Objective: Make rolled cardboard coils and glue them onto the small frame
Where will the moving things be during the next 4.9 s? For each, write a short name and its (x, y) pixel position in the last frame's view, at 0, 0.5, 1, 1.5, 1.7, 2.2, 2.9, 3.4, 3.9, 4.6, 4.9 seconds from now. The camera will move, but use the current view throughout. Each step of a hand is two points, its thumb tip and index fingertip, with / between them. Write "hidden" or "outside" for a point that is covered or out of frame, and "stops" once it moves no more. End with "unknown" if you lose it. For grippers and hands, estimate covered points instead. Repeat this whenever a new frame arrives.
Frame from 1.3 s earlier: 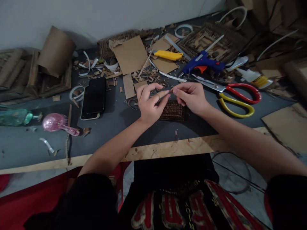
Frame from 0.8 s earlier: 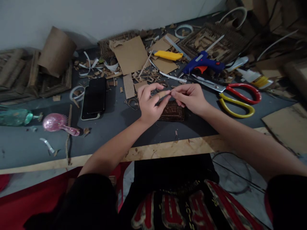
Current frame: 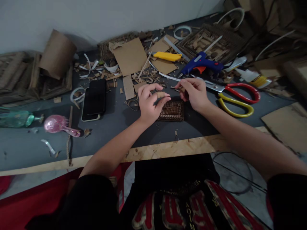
thin cardboard strip: (176, 89) (175, 89) (177, 89) (177, 89) (177, 89) (178, 88) (177, 88) (176, 89) (175, 89) (169, 87) (169, 89)
left hand: (170, 98)/(166, 95) (168, 96)/(165, 96) (175, 104)/(172, 102) (176, 106)/(175, 103) (173, 102)/(176, 103) (157, 90)/(163, 92) (135, 86)/(138, 79) (155, 90)/(157, 85) (156, 86)/(156, 87) (163, 91)/(159, 86) (160, 88)/(158, 88)
right hand: (180, 78)/(175, 89) (177, 79)/(175, 91) (178, 81)/(175, 92) (177, 83)/(175, 93) (179, 82)/(176, 93) (179, 80)/(175, 93) (166, 108)/(169, 111) (175, 89)/(179, 98) (175, 89)/(173, 93) (176, 84)/(174, 88) (177, 83)/(177, 87)

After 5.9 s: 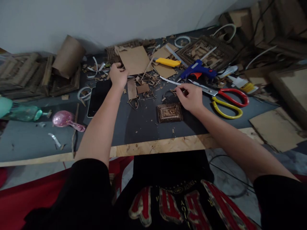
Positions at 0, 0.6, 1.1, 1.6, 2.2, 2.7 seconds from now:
small rectangular cardboard piece: (143, 89) (144, 88) (147, 81) (168, 94) (171, 100) (167, 91)
left hand: (129, 66)/(120, 64) (143, 89)/(141, 86) (149, 83)/(147, 84) (166, 93)/(161, 87) (169, 100)/(165, 98) (165, 95)/(162, 94)
right hand: (177, 89)/(174, 91) (176, 90)/(173, 92) (175, 90)/(172, 93) (174, 90)/(172, 95) (174, 90)/(172, 94) (168, 97)/(174, 97)

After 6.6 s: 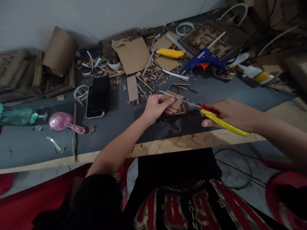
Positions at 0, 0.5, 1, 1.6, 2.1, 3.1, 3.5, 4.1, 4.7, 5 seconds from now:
scissors with red and yellow handles: (205, 111) (203, 110) (218, 103) (235, 94) stops
small rectangular cardboard piece: (173, 100) (173, 101) (150, 86) hidden hidden hidden hidden hidden hidden hidden
left hand: (179, 95)/(176, 100) (178, 96)/(175, 101) (156, 84)/(147, 78) (152, 87)/(154, 86) (152, 88)/(155, 85) (153, 86)/(155, 84) (163, 90)/(163, 88) (167, 94)/(166, 95) (167, 96)/(166, 96) (166, 97)/(164, 96)

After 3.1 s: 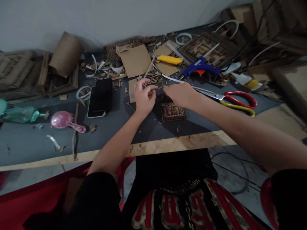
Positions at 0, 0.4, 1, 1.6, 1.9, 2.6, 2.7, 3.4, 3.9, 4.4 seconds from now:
thin cardboard strip: (171, 96) (171, 96) (171, 98) (172, 98) (170, 98) (167, 92) (168, 93) (167, 92) (167, 93) (167, 90)
left hand: (153, 89)/(155, 88) (161, 93)/(162, 91) (165, 96)/(165, 98) (166, 99)/(165, 98) (165, 100)/(163, 99) (165, 93)/(164, 91) (167, 95)/(166, 92) (165, 90)/(163, 93) (166, 91)/(166, 94) (164, 89)/(163, 90)
right hand: (174, 95)/(166, 93) (178, 92)/(172, 91) (176, 94)/(171, 93) (180, 95)/(174, 91) (180, 95)/(173, 94) (170, 90)/(168, 92) (169, 93)/(166, 95) (169, 91)/(167, 92) (171, 92)/(166, 94) (168, 94)/(166, 84)

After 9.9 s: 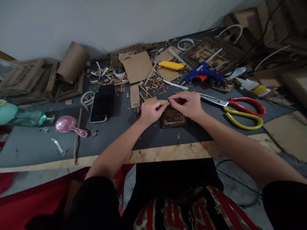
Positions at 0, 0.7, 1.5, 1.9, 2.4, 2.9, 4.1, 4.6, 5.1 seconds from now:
left hand: (169, 103)/(168, 104) (169, 103)/(168, 103) (169, 103)/(168, 102) (172, 106)/(170, 103) (169, 104)/(166, 105) (169, 103)/(169, 102) (169, 103)/(165, 108) stops

